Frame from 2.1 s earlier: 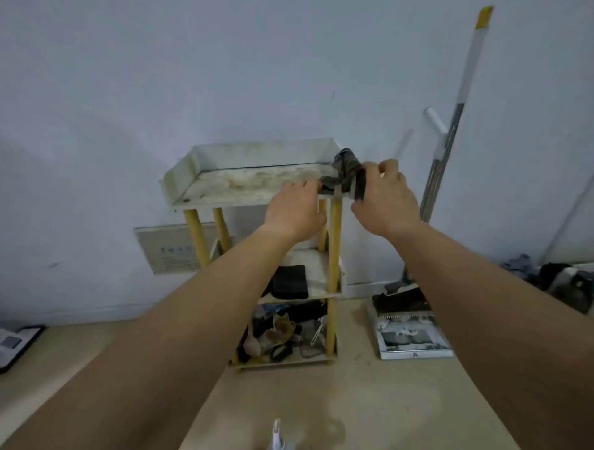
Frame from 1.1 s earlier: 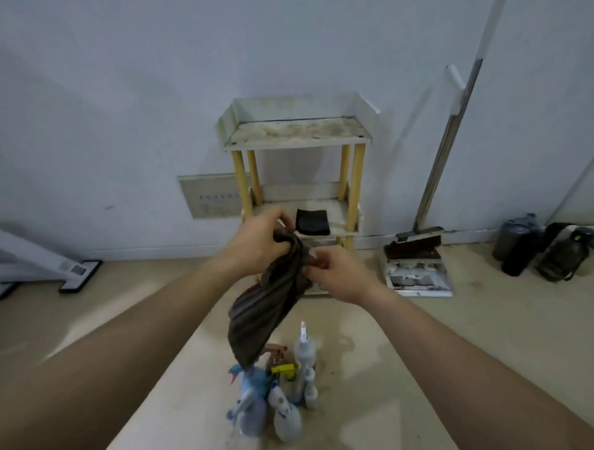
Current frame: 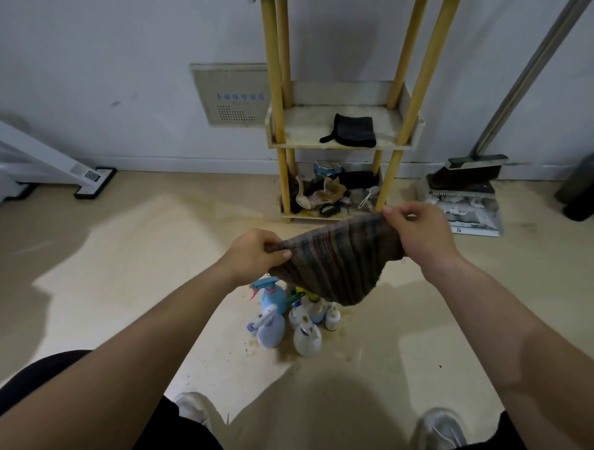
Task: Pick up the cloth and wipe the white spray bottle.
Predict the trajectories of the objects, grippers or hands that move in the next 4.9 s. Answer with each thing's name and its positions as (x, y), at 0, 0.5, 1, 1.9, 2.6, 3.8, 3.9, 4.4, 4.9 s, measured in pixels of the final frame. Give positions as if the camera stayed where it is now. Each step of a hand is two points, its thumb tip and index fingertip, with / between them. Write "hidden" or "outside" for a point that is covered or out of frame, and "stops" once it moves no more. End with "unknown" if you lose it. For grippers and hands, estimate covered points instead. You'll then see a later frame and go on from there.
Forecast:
dark striped cloth: (340, 258) (328, 272) (305, 272) (340, 290) (382, 298) (387, 212) (374, 220) (352, 225) (341, 223)
white spray bottle with teal label: (332, 259) (332, 259) (332, 259) (332, 259) (335, 274) (341, 219) (336, 222) (331, 240) (325, 237)
left hand: (288, 252)/(284, 258) (320, 245)/(327, 246) (289, 224)/(301, 215) (325, 275)/(321, 277) (337, 271)/(323, 259) (342, 187)/(348, 178) (337, 181)/(344, 177) (325, 201)/(327, 193) (324, 190)/(322, 185)
right hand: (382, 202)/(386, 220) (332, 238)/(325, 254) (325, 259)/(316, 250) (348, 281)/(353, 273) (384, 287)/(387, 283) (391, 194)/(389, 193) (372, 203)/(364, 191) (348, 214)/(334, 212) (342, 229)/(333, 208)

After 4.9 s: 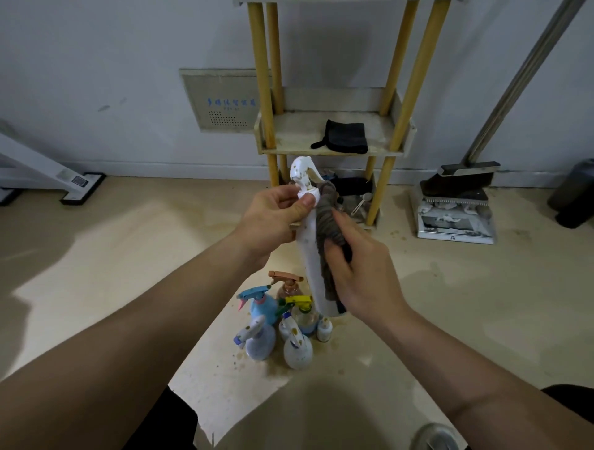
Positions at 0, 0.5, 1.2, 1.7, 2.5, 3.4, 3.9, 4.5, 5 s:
dark striped cloth: (329, 232) (349, 202) (357, 213) (390, 221) (345, 251) (370, 215) (363, 206) (354, 194) (394, 205)
white spray bottle with teal label: (314, 246) (330, 275) (330, 289) (338, 280) (314, 261) (336, 235) (335, 224) (333, 234) (341, 236)
left hand: (310, 198)/(310, 192) (334, 228)/(342, 225) (344, 240)/(352, 239) (346, 237)/(356, 230) (326, 213)/(321, 204) (334, 234)/(332, 228) (340, 241)/(329, 213) (347, 245)/(327, 214) (346, 261)/(330, 220)
right hand: (328, 239)/(319, 216) (338, 207)/(335, 173) (341, 216)/(336, 201) (385, 196)/(379, 195) (342, 235)/(330, 230) (327, 233)/(346, 198) (350, 207)/(348, 184) (349, 209)/(349, 177) (410, 180)/(399, 168)

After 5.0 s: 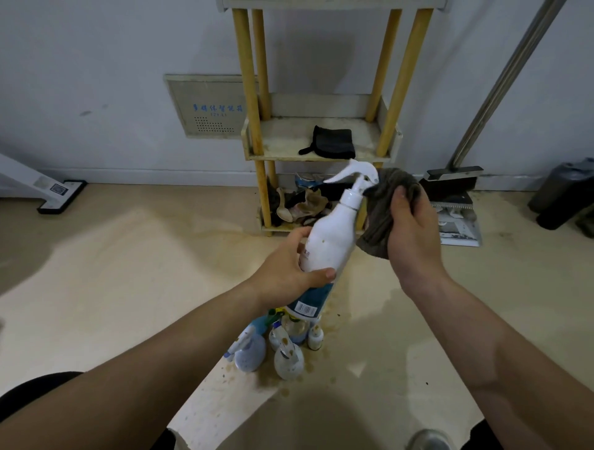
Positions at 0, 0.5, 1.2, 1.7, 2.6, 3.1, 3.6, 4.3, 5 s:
dark striped cloth: (382, 212) (368, 210) (351, 225) (330, 213) (300, 243) (340, 213) (323, 205) (329, 221) (333, 246)
white spray bottle with teal label: (329, 244) (332, 258) (322, 236) (310, 229) (285, 199) (314, 225) (314, 232) (313, 237) (306, 222)
left hand: (335, 269)/(318, 227) (343, 277)/(326, 235) (309, 242)/(315, 216) (312, 232)/(306, 199) (286, 210)/(276, 173) (321, 243)/(319, 216) (329, 249)/(323, 213) (326, 255)/(317, 216) (314, 234)/(306, 211)
right hand: (397, 187)/(386, 174) (363, 210)/(373, 172) (341, 224)/(345, 191) (325, 232)/(333, 190) (304, 273)/(301, 227) (334, 216)/(339, 178) (327, 222)/(324, 187) (331, 232)/(324, 202) (329, 243)/(325, 220)

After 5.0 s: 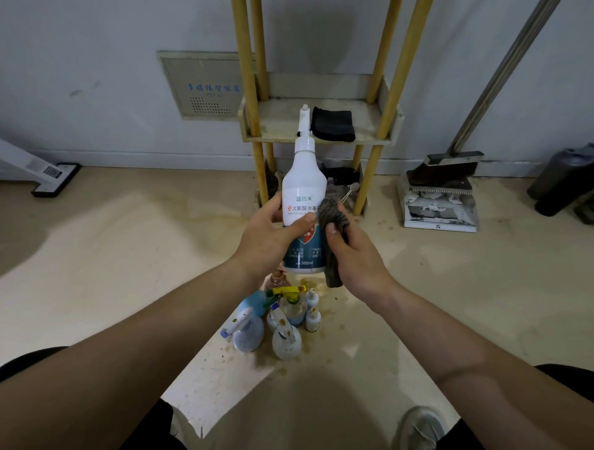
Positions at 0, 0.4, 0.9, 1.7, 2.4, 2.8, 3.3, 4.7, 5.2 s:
dark striped cloth: (331, 227) (341, 221) (322, 184) (311, 204) (317, 186) (336, 192) (336, 176) (325, 189) (328, 216)
white spray bottle with teal label: (304, 202) (310, 196) (310, 206) (292, 195) (299, 204) (311, 203) (314, 200) (308, 216) (308, 232)
left hand: (312, 214)/(304, 192) (298, 207)/(304, 202) (319, 227)/(303, 206) (286, 199)/(301, 208) (303, 210)/(296, 197) (313, 202)/(300, 197) (323, 214)/(301, 193) (310, 250)/(297, 195) (304, 232)/(289, 185)
right hand: (328, 224)/(324, 201) (335, 215)/(327, 193) (323, 203)/(324, 161) (308, 230)/(314, 182) (317, 197)/(317, 160) (338, 183)/(337, 158) (343, 182)/(343, 148) (335, 199)/(326, 181) (333, 211)/(317, 197)

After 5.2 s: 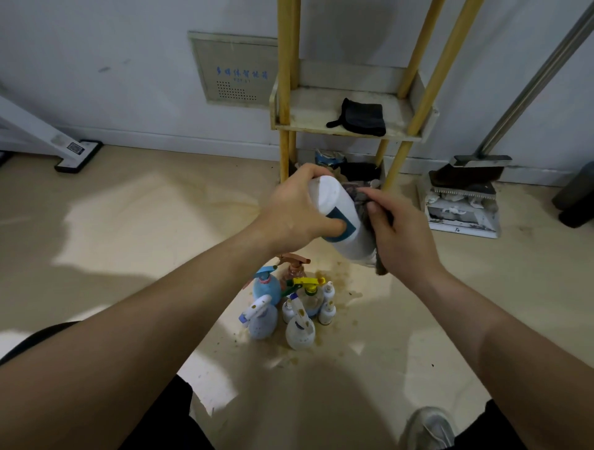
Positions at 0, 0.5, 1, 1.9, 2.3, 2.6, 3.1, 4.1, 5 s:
dark striped cloth: (366, 209) (361, 219) (333, 201) (354, 214) (353, 228) (358, 230) (359, 228) (373, 202) (357, 203)
white spray bottle with teal label: (345, 223) (331, 228) (329, 248) (323, 254) (326, 239) (329, 243) (327, 238) (338, 224) (327, 233)
left hand: (342, 222)/(329, 174) (345, 212)/(326, 172) (352, 239)/(339, 194) (351, 251)/(342, 208) (348, 213)/(311, 189) (334, 229)/(326, 195) (336, 214)/(326, 187) (348, 208)/(332, 182) (340, 195)/(334, 186)
right hand: (372, 204)/(355, 188) (370, 195)/(359, 177) (351, 201)/(328, 193) (357, 203)/(344, 193) (346, 226)/(340, 193) (332, 243)/(341, 194) (336, 230)/(350, 184) (370, 200)/(371, 161) (351, 215)/(347, 172)

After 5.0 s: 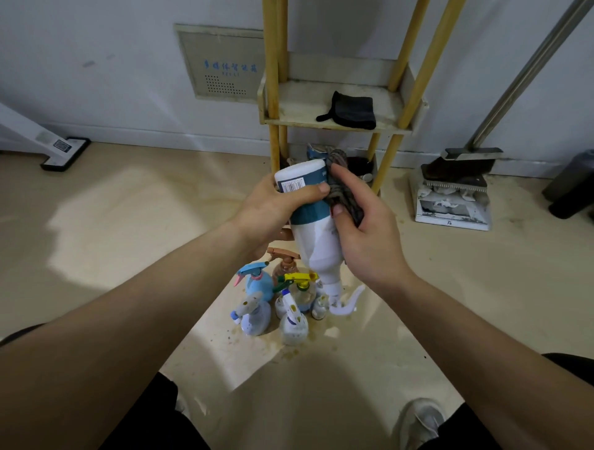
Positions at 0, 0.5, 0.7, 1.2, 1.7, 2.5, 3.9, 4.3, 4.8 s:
dark striped cloth: (343, 197) (328, 196) (335, 197) (343, 183) (364, 166) (357, 224) (357, 217) (344, 202) (338, 216)
white spray bottle with teal label: (314, 227) (306, 208) (308, 213) (327, 203) (344, 198) (334, 166) (324, 157) (308, 156) (301, 159)
left hand: (325, 189)/(321, 180) (308, 173)/(288, 179) (312, 179)/(287, 183) (312, 188)/(303, 196) (340, 214)/(332, 219) (346, 216)/(316, 173) (329, 204)/(312, 174) (317, 172)/(313, 169) (317, 172)/(303, 171)
right hand: (338, 209)/(333, 166) (337, 222)/(322, 189) (341, 217)/(329, 184) (342, 218)/(330, 187) (370, 200)/(360, 165) (361, 205)/(344, 187) (365, 203)/(350, 167) (352, 195)/(350, 157) (345, 199)/(333, 168)

